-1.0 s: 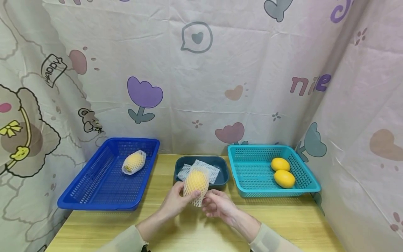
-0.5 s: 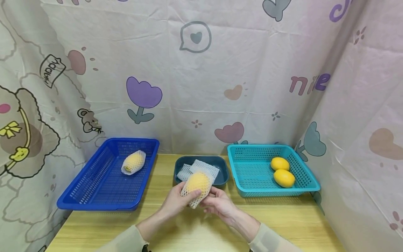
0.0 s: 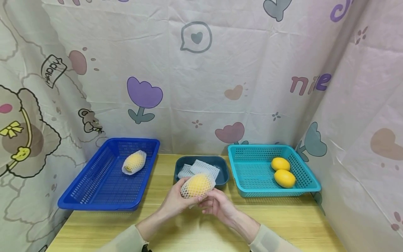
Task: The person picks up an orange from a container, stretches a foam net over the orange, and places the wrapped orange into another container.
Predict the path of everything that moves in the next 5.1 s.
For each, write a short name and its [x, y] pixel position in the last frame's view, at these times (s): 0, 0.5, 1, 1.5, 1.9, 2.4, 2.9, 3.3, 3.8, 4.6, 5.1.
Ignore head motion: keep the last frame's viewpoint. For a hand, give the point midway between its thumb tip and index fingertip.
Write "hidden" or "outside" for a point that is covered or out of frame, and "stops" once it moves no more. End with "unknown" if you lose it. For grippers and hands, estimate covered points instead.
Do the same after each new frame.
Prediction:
orange wrapped in white foam net: [198, 186] [199, 190] [195, 189] [184, 185] [170, 176] [154, 166] [135, 161] [124, 157] [112, 155] [116, 153] [121, 155]
left hand: [194, 190] [193, 189] [194, 193] [183, 186] [169, 177] [153, 168] [131, 161] [117, 157] [103, 156] [107, 153] [111, 155]
right hand: [199, 195] [199, 196] [194, 196] [192, 198] [188, 206] [172, 209] [155, 211] [144, 213] [137, 208] [132, 208] [132, 209]

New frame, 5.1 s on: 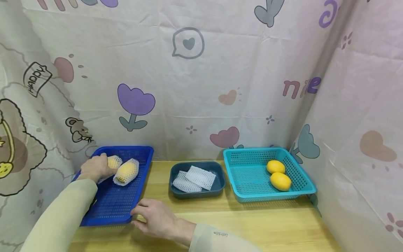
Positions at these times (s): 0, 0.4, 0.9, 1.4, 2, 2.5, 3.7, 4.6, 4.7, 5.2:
orange wrapped in white foam net: [113, 165] [114, 170] [113, 172] [109, 175] [107, 176] stops
left hand: [102, 165] [104, 170] [103, 173] [101, 170] [119, 174] [137, 182] [176, 209] [203, 212] [206, 212] [221, 209]
right hand: [126, 223] [125, 222] [126, 222] [129, 224] [143, 213] [167, 197] [211, 184] [244, 172] [248, 171] [263, 171]

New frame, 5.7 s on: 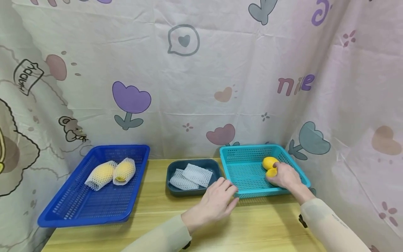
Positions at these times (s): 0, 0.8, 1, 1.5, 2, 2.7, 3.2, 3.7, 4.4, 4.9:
yellow orange: [273, 174] [273, 176] [272, 176] [272, 177] [270, 179] [269, 175] [266, 171] [261, 166] [250, 167] [237, 174]
left hand: [235, 197] [235, 194] [235, 194] [235, 194] [235, 194] [235, 194] [235, 194] [231, 195] [220, 184] [212, 182]
right hand: [270, 173] [271, 175] [272, 175] [271, 180] [268, 184] [266, 176] [260, 172] [254, 166] [242, 166] [227, 174]

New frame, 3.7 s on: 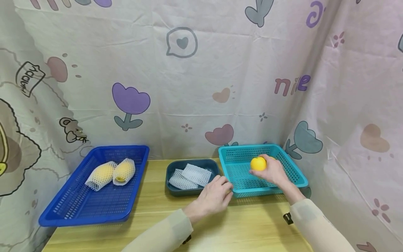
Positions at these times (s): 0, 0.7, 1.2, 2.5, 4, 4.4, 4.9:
yellow orange: [258, 165] [248, 165] [235, 172] [203, 193] [198, 210] stops
left hand: [229, 193] [219, 183] [211, 181] [198, 192] [194, 212] [195, 212] [193, 208]
right hand: [252, 165] [240, 165] [225, 173] [195, 196] [189, 217] stops

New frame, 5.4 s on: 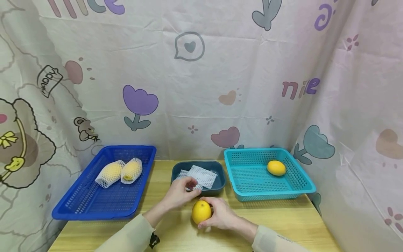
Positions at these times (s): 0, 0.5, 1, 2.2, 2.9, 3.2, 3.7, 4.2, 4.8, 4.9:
white foam net sleeve: [203, 176] [203, 176] [203, 177] [204, 177] [204, 171] [206, 163] [204, 158] [198, 160] [200, 165] [200, 166]
left hand: [195, 191] [191, 178] [188, 175] [189, 177] [188, 174] [191, 172] [192, 172] [191, 175] [193, 184] [195, 184]
right hand: [194, 215] [195, 216] [194, 216] [194, 216] [196, 216] [196, 216] [196, 216] [197, 206] [201, 188] [201, 187]

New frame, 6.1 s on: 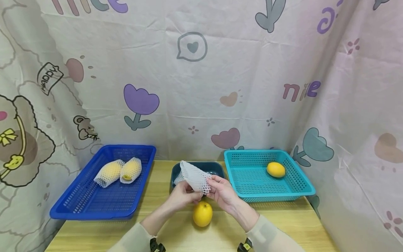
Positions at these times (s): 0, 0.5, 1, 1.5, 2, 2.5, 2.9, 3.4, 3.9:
white foam net sleeve: [196, 178] [196, 177] [199, 180] [199, 187] [203, 198] [203, 205] [203, 209] stops
left hand: [198, 193] [196, 184] [195, 182] [194, 190] [190, 198] [188, 203] [187, 209] stops
right hand: [203, 181] [199, 181] [201, 185] [206, 183] [207, 196] [208, 203] [208, 209] [208, 212] [207, 209]

